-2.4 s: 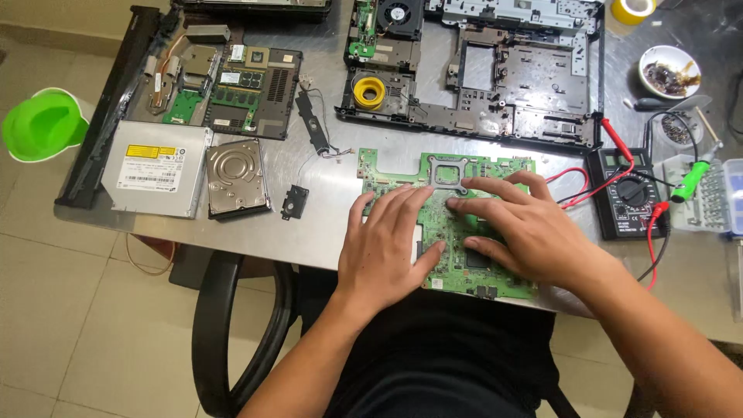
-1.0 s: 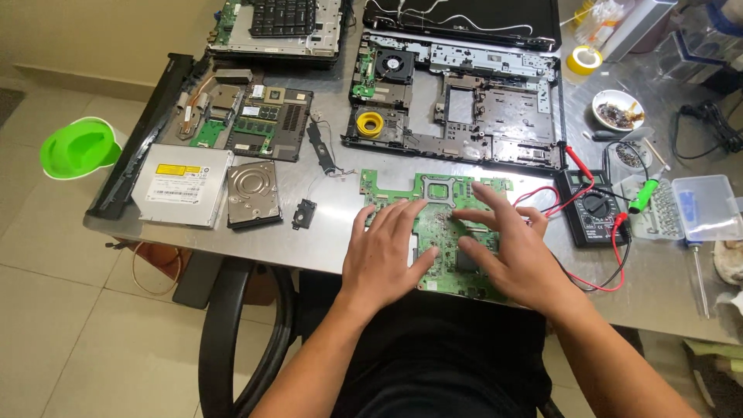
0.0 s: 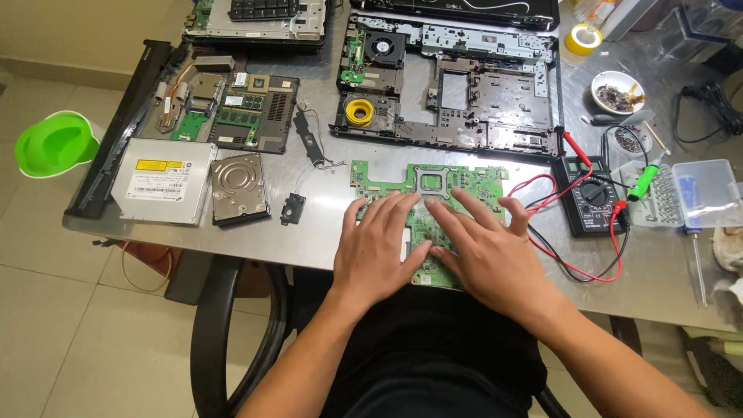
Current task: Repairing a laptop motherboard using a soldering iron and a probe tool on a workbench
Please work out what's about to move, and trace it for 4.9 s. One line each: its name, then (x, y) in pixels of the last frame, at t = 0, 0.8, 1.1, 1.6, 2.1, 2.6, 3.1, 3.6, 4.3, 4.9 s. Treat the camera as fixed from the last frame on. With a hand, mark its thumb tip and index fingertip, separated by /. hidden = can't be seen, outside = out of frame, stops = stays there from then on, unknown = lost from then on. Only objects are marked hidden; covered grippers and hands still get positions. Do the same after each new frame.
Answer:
left hand: (429, 243)/(417, 195) (429, 244)/(418, 195) (429, 243)/(417, 196) (429, 244)/(417, 196) (430, 245)/(416, 195) (430, 245)/(417, 195) (414, 230)/(390, 181) (391, 201)/(374, 166) (405, 209)/(395, 167) (403, 209)/(396, 168)
right hand: (433, 248)/(432, 205) (449, 234)/(458, 175) (435, 246)/(433, 201) (434, 240)/(436, 195) (439, 240)/(442, 193) (438, 239)/(436, 195) (521, 206)/(524, 219) (491, 218)/(497, 227) (441, 239)/(445, 232) (523, 210)/(527, 210)

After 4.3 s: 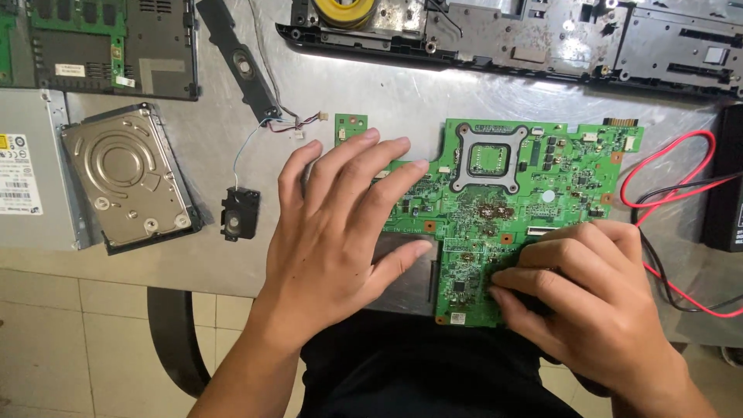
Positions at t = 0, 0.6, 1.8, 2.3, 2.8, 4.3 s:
soldering iron with green and black handle: hidden hidden hidden hidden (725, 215) (706, 196)
left hand: (431, 237)/(420, 165) (429, 238)/(420, 170) (427, 261)/(420, 182) stops
right hand: (489, 289)/(498, 279) (646, 238)/(652, 239) unknown

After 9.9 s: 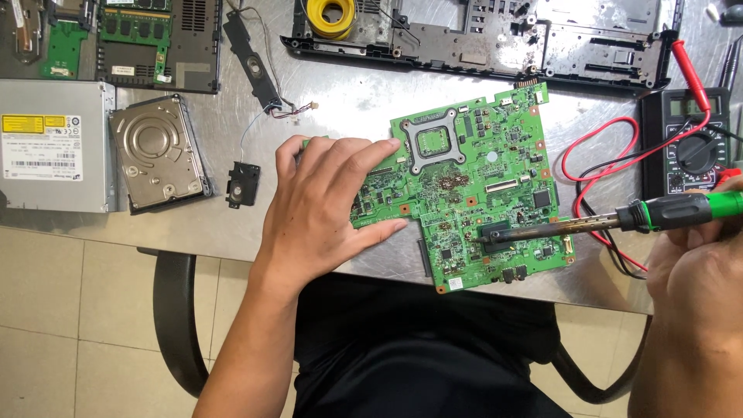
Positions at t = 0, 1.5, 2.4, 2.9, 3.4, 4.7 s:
right hand: (733, 205)/(725, 201) (734, 206)/(724, 205) (737, 191)/(724, 194) (731, 192)/(718, 198) (735, 190)/(720, 203) (719, 216)/(723, 241)

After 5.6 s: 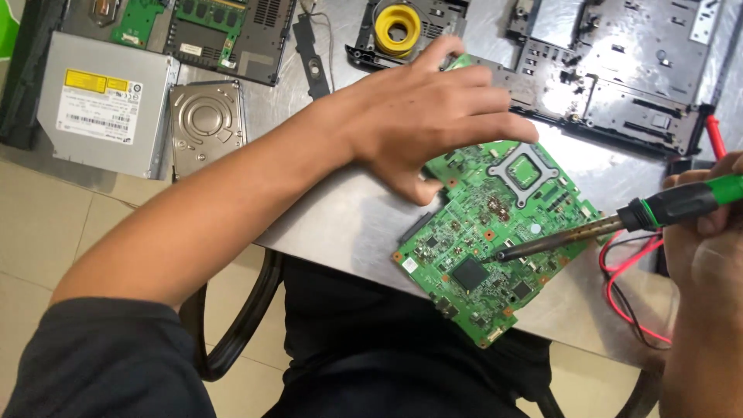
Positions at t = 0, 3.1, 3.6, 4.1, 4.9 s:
green laptop motherboard: (488, 209) (481, 183) stops
soldering iron with green and black handle: (644, 214) (634, 220) (625, 213) stops
left hand: (434, 197)/(535, 135) (440, 167)/(527, 99) stops
right hand: (737, 163)/(724, 210) (694, 209)/(702, 205) (667, 205)/(688, 210) (685, 192)/(701, 212) (681, 196)/(690, 207)

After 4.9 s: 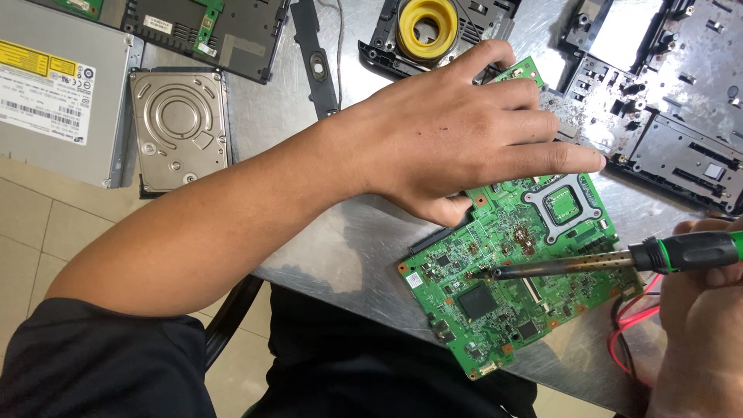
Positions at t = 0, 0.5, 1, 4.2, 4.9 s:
green laptop motherboard: (513, 239) (514, 239) (515, 239) (448, 312) (443, 341)
soldering iron with green and black handle: (652, 255) (655, 254) (655, 254) hidden outside
left hand: (460, 203)/(597, 153) (461, 200)/(599, 151) (462, 201)/(597, 152) (384, 328)/(376, 275) (416, 382)/(376, 325)
right hand: (718, 249)/(725, 263) (712, 261)/(732, 276) (716, 253)/(735, 274) unknown

